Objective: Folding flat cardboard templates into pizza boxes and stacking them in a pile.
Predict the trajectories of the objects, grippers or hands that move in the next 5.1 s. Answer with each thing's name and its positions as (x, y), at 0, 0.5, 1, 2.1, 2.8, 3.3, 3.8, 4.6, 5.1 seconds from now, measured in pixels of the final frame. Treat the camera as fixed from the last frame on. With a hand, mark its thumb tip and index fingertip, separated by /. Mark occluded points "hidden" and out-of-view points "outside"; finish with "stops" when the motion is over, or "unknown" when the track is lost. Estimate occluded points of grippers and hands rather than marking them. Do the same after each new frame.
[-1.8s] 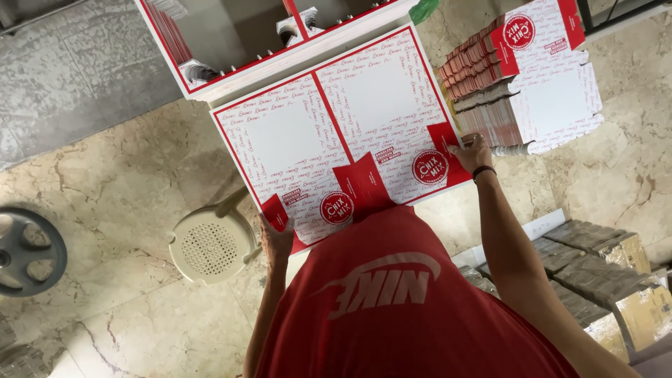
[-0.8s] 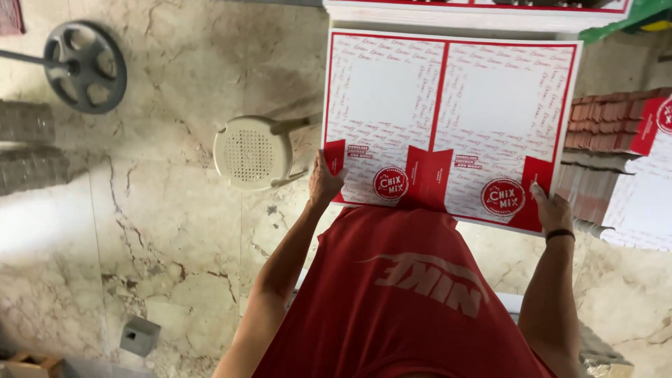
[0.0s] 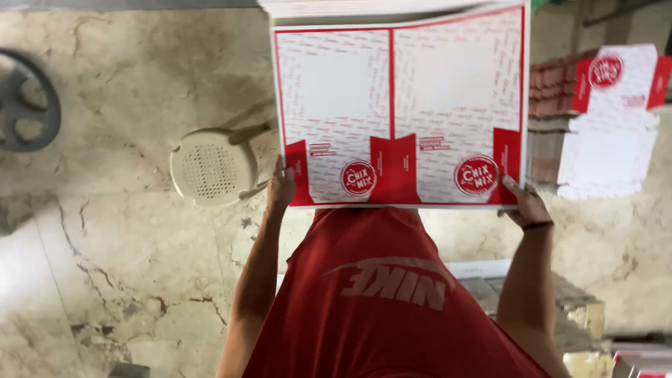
bunch of red and white die-cut cardboard sheets: (395, 116) (381, 138) (397, 141) (388, 135) (389, 128) (384, 133) (381, 139) stops
left hand: (287, 168)/(278, 155) (291, 208)/(278, 189) (449, 182)/(445, 145) (485, 149)/(486, 110) (460, 141)/(489, 108) (396, 88)/(387, 56) (389, 134)/(391, 101) (409, 175)/(440, 149) (343, 195)/(361, 153)
right hand: (504, 178)/(501, 180) (471, 195)/(468, 201) (485, 197)/(492, 210) (499, 141)/(489, 157) (501, 142)/(491, 157) (429, 211)/(422, 220) (395, 206)/(387, 202) (403, 207)/(392, 221) (363, 213)/(364, 211)

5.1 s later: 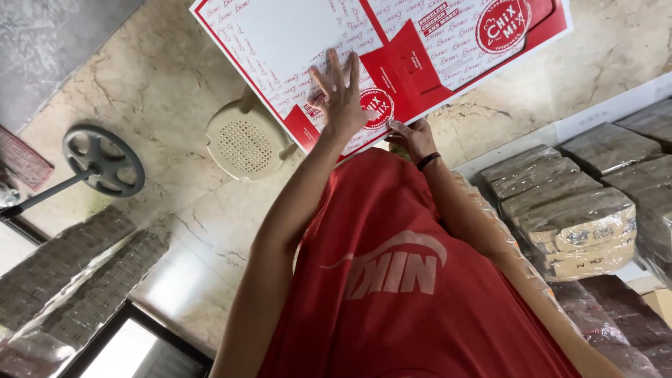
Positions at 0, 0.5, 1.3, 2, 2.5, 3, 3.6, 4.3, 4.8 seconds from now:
bunch of red and white die-cut cardboard sheets: (375, 21) (373, 22) (391, 44) (369, 27) (369, 4) (362, 2) stops
left hand: (359, 111)/(352, 50) (358, 102)/(370, 49) (329, 127)/(342, 72) (288, 133)/(265, 129) (312, 129)/(306, 134) (307, 125)/(303, 131) (281, 110)/(291, 114) (273, 110)/(287, 114) (278, 104)/(291, 109)
right hand: (389, 121)/(392, 118) (382, 130)/(390, 128) (350, 151)/(351, 156) (327, 163)/(342, 157) (295, 135)/(325, 131) (300, 130)/(316, 139) (275, 103)/(297, 122) (268, 113)/(290, 118) (260, 77)/(304, 105)

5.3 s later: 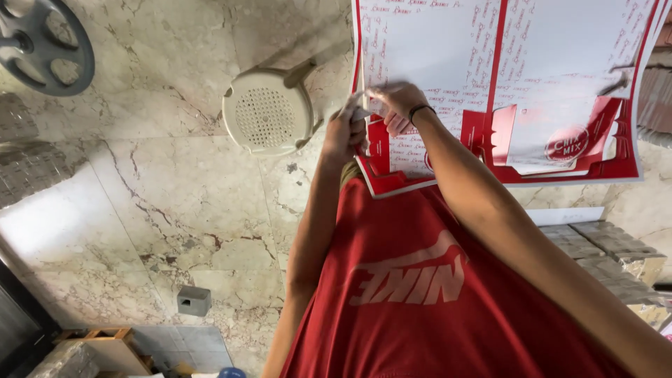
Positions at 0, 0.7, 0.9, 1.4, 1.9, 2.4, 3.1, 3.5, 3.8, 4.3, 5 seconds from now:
bunch of red and white die-cut cardboard sheets: (494, 76) (492, 79) (500, 76) (500, 80) (500, 78) (487, 79) (495, 67) (514, 55) (494, 67) (489, 69) (498, 62)
left hand: (352, 100)/(364, 111) (372, 106)/(378, 114) (375, 107)/(378, 113) (373, 111)/(383, 109) (412, 158)/(410, 161) (469, 130)/(479, 69) (441, 93)/(474, 37) (435, 88)/(471, 40) (435, 90)/(465, 42) (484, 101)/(477, 100) (497, 100)/(496, 108)
right hand: (361, 90)/(375, 105) (393, 87)/(386, 108) (404, 69)/(383, 91) (403, 69)/(390, 89) (470, 148)/(488, 151) (472, 147)/(483, 138) (499, 99)/(475, 115) (539, 99)/(544, 127) (503, 101)/(489, 127) (526, 103)/(522, 120) (506, 70)/(517, 92)

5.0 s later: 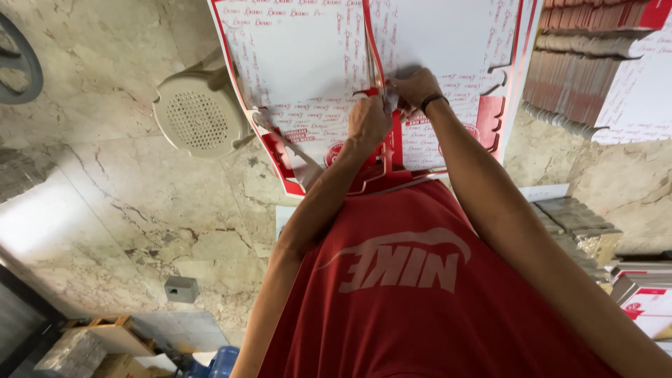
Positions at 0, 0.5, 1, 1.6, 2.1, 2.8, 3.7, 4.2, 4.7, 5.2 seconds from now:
bunch of red and white die-cut cardboard sheets: (378, 71) (376, 72) (381, 70) (379, 72) (369, 65) (377, 73) (378, 77) (360, 80) (364, 76) (371, 68)
left hand: (387, 107)/(387, 115) (387, 109)/(384, 109) (401, 103)/(394, 109) (402, 98)/(395, 114) (387, 92)/(386, 105) (340, 194)/(344, 178) (314, 190)/(315, 177) (303, 189)/(300, 193) (216, 153)/(216, 140) (258, 128)/(260, 121)
right hand: (384, 80)/(394, 103) (387, 93)/(402, 100) (384, 95)/(400, 95) (390, 104)/(394, 102) (383, 89)/(387, 83) (401, 91)/(407, 95) (423, 110)/(426, 121) (284, 170)/(287, 156) (261, 153)/(270, 149) (256, 140)/(271, 132)

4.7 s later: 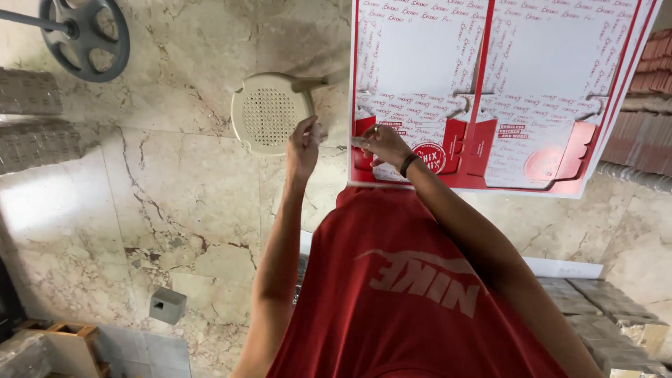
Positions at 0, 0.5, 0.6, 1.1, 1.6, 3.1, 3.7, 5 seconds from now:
bunch of red and white die-cut cardboard sheets: (479, 84) (481, 83) (483, 82) (478, 81) (478, 83) (472, 82) (430, 110) (462, 147)
left hand: (319, 130)/(322, 118) (349, 124)/(352, 119) (349, 125)/(355, 120) (363, 93)/(368, 94) (365, 97)/(364, 82) (429, 14)/outside (361, 66)/(351, 55) (391, 190)/(400, 185)
right hand: (356, 141)/(361, 142) (354, 129)/(363, 129) (352, 126)/(365, 125) (365, 120)/(374, 121) (372, 120)/(380, 120) (437, 175)/(433, 175) (436, 196)/(432, 194) (530, 244)/(506, 224)

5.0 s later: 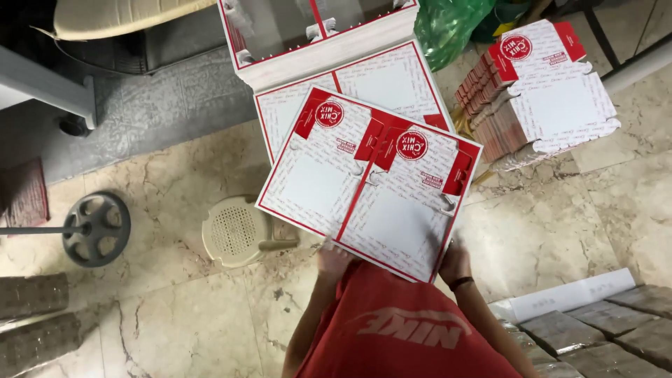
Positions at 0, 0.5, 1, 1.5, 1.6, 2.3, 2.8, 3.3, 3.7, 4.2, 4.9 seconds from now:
bunch of red and white die-cut cardboard sheets: (365, 181) (359, 159) (351, 142) (345, 136) (344, 137) (344, 138) (348, 135) (346, 134) (344, 140) (345, 144) (347, 152)
left hand: (333, 238)/(337, 230) (297, 236)/(283, 227) (292, 228)/(271, 224) (436, 151)/(413, 123) (438, 152)/(413, 118) (427, 166)/(431, 127) (423, 155)/(433, 128) (381, 164)/(412, 147) (368, 168)/(401, 155) (368, 171)/(401, 159) (371, 173)/(402, 164)
right hand: (459, 232)/(442, 229) (451, 187)/(453, 178) (445, 168)/(448, 167) (448, 167)/(447, 169) (450, 169)/(453, 172) (448, 163)/(452, 160) (446, 154)/(455, 155) (453, 154)/(454, 167) (390, 179)/(398, 194) (377, 194)/(372, 203) (373, 192)/(375, 206)

